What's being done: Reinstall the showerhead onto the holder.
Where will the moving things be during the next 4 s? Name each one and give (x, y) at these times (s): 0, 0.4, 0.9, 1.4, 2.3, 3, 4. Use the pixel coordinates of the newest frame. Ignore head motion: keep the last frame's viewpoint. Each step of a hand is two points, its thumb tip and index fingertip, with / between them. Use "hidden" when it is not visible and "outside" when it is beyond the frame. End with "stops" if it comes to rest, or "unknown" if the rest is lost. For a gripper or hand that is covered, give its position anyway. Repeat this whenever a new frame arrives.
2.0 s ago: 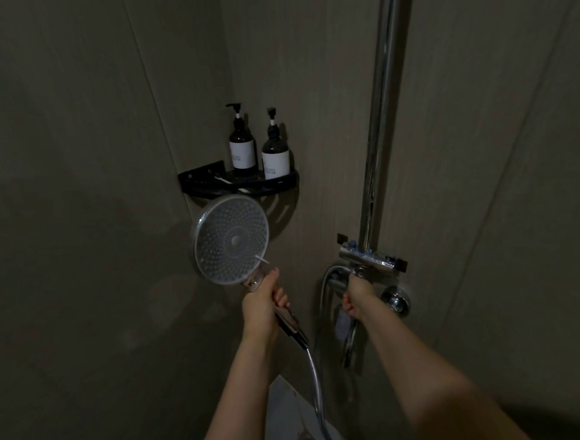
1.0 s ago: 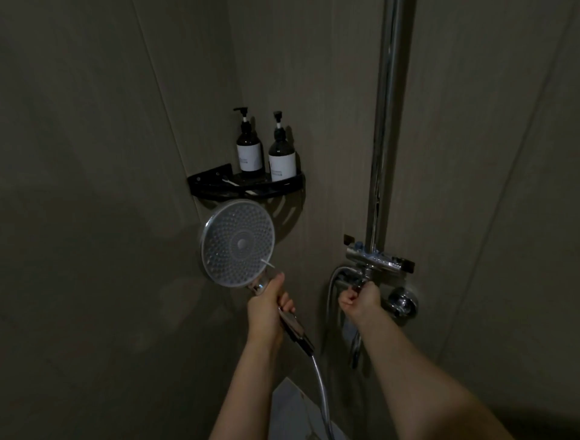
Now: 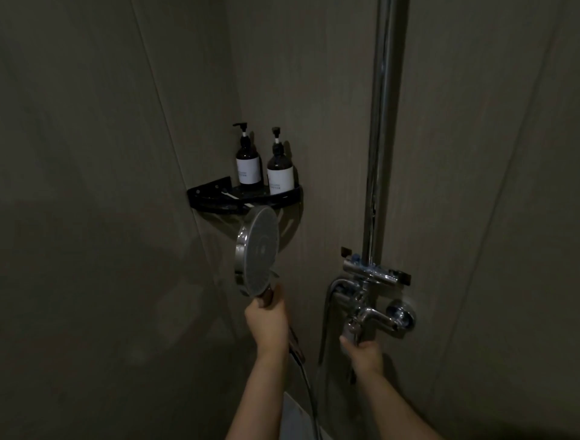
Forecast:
round chrome handheld showerhead with hose: (257, 250) (251, 254) (268, 256) (269, 254) (269, 267) (270, 278) (266, 278)
left hand: (279, 288)/(284, 298) (275, 291)/(278, 302) (282, 295)/(285, 305) (273, 301)/(280, 313) (269, 316)/(275, 323) (269, 327)/(274, 337) (267, 328)/(274, 338)
right hand: (339, 342)/(350, 352) (341, 339)/(345, 349) (342, 341)/(344, 343) (342, 340)/(343, 345) (341, 342)/(341, 346) (344, 306)/(340, 311) (349, 268)/(336, 264)

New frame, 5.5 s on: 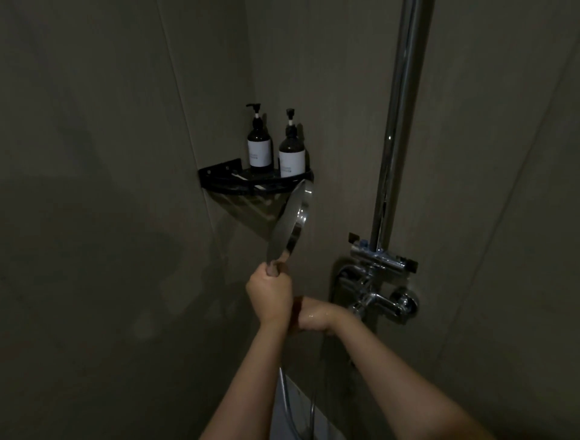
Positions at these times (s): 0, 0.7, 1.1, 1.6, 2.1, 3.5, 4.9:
round chrome handheld showerhead with hose: (292, 223) (344, 223) (399, 189) (457, 176) (462, 156) (444, 178) (444, 168)
left hand: (276, 270)/(285, 278) (339, 260)/(334, 249) (335, 269)/(334, 263) (384, 316)/(383, 305) (407, 292)/(401, 276) (397, 295)/(394, 292) (403, 286)/(401, 289)
right hand: (287, 327)/(279, 327) (303, 296)/(298, 284) (365, 247)/(373, 251) (409, 222)/(412, 228) (413, 207)/(415, 210) (396, 228)/(393, 241) (399, 224)/(399, 239)

